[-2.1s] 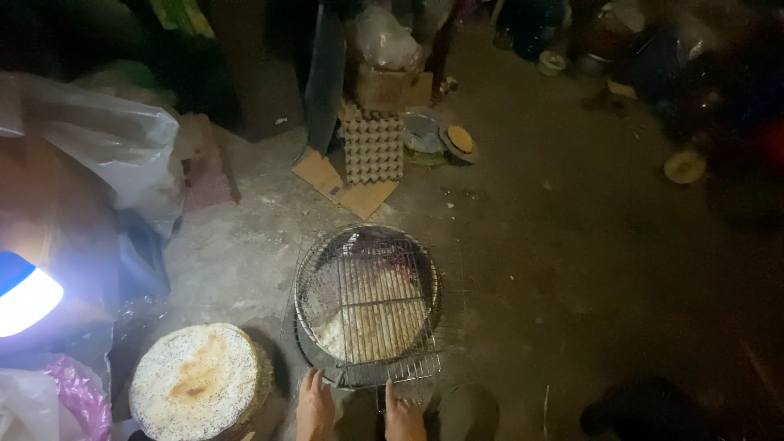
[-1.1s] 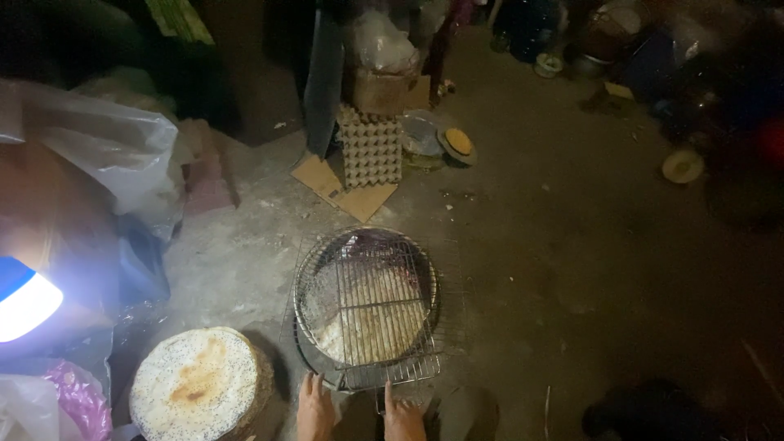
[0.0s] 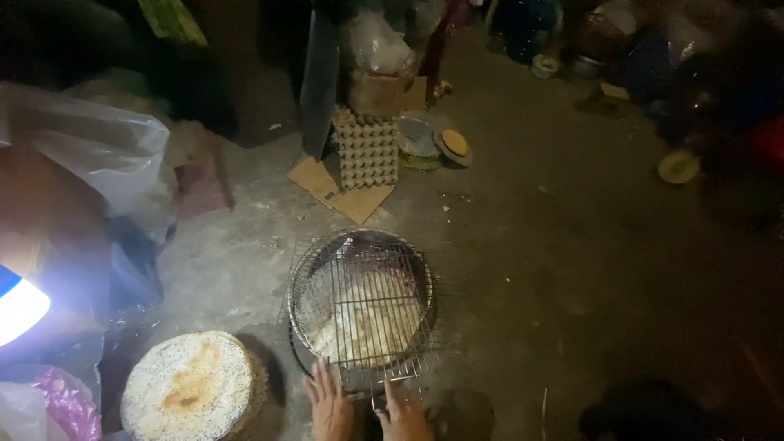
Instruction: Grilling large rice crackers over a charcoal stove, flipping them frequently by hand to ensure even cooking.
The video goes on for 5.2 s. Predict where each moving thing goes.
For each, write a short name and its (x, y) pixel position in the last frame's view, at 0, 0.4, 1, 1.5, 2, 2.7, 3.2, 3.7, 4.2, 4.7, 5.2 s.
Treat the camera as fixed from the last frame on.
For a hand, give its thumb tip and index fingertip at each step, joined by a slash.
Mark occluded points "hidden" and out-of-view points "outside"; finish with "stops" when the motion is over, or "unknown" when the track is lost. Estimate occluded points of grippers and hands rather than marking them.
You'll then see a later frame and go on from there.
large round rice cracker: (360, 318) (363, 305) (369, 302) (353, 301) stops
wire grill rack with handle: (376, 303) (380, 295) (374, 224) (371, 291) (378, 300) stops
left hand: (342, 397)/(334, 362) (367, 343)/(379, 322) (320, 321)/(327, 309) (326, 345)/(326, 337) (315, 366)/(316, 365) (321, 371)/(319, 368) (322, 373)/(319, 366) (323, 375)/(320, 368) (325, 374)/(320, 364) (327, 376)/(317, 359) (330, 373)/(322, 341)
right hand: (380, 414)/(387, 378) (404, 347)/(415, 308) (416, 227)/(428, 194) (381, 403)/(385, 366) (389, 401)/(389, 370) (390, 403)/(389, 371) stops

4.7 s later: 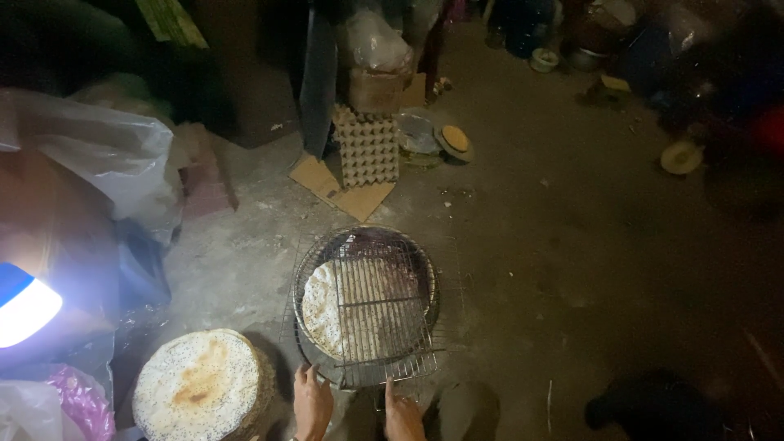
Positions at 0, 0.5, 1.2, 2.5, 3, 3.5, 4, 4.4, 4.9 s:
large round rice cracker: (358, 307) (358, 307) (360, 310) (385, 308) (353, 312) stops
wire grill rack with handle: (381, 304) (383, 303) (382, 305) (396, 230) (381, 292) (385, 299) stops
left hand: (327, 383)/(317, 366) (330, 380)/(322, 347) (338, 363)/(326, 322) (351, 292)/(348, 289) (302, 300)/(299, 306) (311, 323)/(301, 315) (319, 377)/(310, 364) (337, 381)/(323, 347) (343, 372)/(335, 336)
right hand: (393, 412)/(391, 376) (393, 414)/(394, 376) (393, 411)/(393, 378) (451, 239)/(460, 203) (411, 381)/(411, 347) (401, 401)/(400, 376) (406, 400)/(405, 367) stops

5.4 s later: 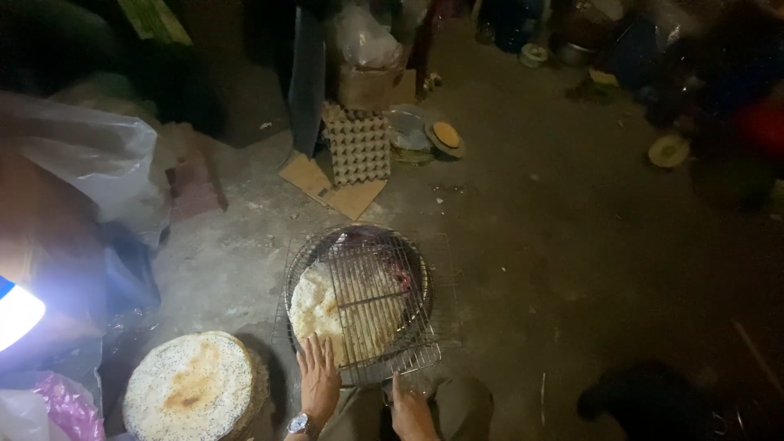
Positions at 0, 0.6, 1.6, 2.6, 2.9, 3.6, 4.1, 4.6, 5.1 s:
large round rice cracker: (347, 312) (347, 312) (347, 312) (358, 283) (367, 303) (348, 310) stops
wire grill rack with handle: (374, 303) (372, 303) (373, 305) (382, 248) (388, 219) (375, 299) stops
left hand: (331, 374)/(327, 338) (332, 372)/(330, 336) (326, 372)/(328, 333) (348, 306)/(355, 293) (326, 328)/(328, 323) (325, 366)/(323, 346) (309, 371)/(312, 371) (318, 378)/(307, 362) (326, 380)/(320, 349)
right hand: (397, 404)/(396, 372) (396, 406)/(394, 374) (394, 410)/(395, 376) (430, 288)/(439, 251) (431, 227)/(440, 197) (403, 397)/(400, 365) (402, 398)/(398, 365) (405, 401)/(399, 366) (405, 404)/(400, 368)

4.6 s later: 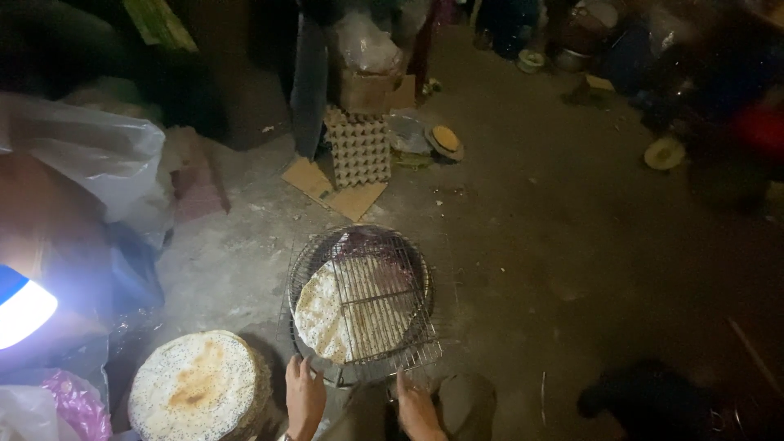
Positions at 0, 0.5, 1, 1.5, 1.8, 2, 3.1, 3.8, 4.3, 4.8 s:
left hand: (320, 375)/(310, 358) (329, 377)/(323, 346) (329, 378)/(326, 346) (323, 379)/(325, 341) (322, 376)/(327, 339) (323, 373)/(328, 337) (323, 372)/(330, 335) (326, 372)/(330, 333) (327, 366)/(332, 330) (336, 338)/(346, 318)
right hand: (408, 399)/(402, 363) (407, 402)/(403, 365) (405, 403)/(402, 369) (404, 401)/(403, 367) (402, 405)/(402, 368) (401, 405)/(402, 370) (398, 407)/(400, 372) (396, 409)/(400, 373) (395, 410)/(400, 373) (407, 375)/(417, 340)

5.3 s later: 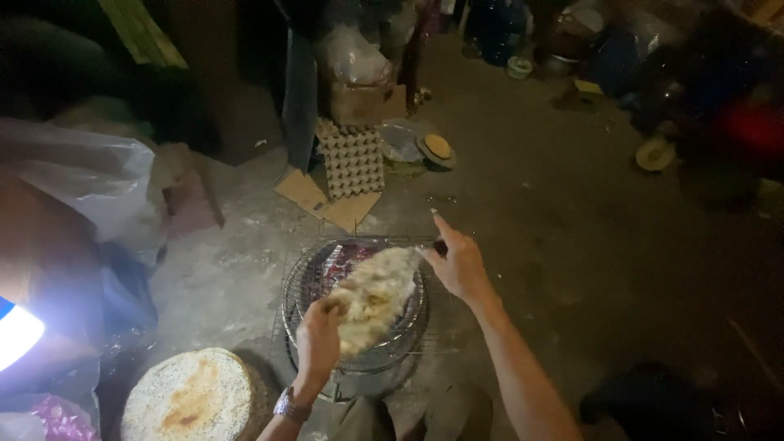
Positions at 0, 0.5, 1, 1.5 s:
large round rice cracker: (369, 300) (341, 323) stops
wire grill rack with handle: (371, 241) (359, 300) (366, 316) (369, 318)
left hand: (336, 311)/(336, 305) (300, 337)/(296, 344) (297, 374)/(290, 373) (306, 407)/(306, 404)
right hand: (424, 256)/(436, 219) (394, 387)/(398, 347) (393, 418)/(387, 385) (383, 425)/(390, 388)

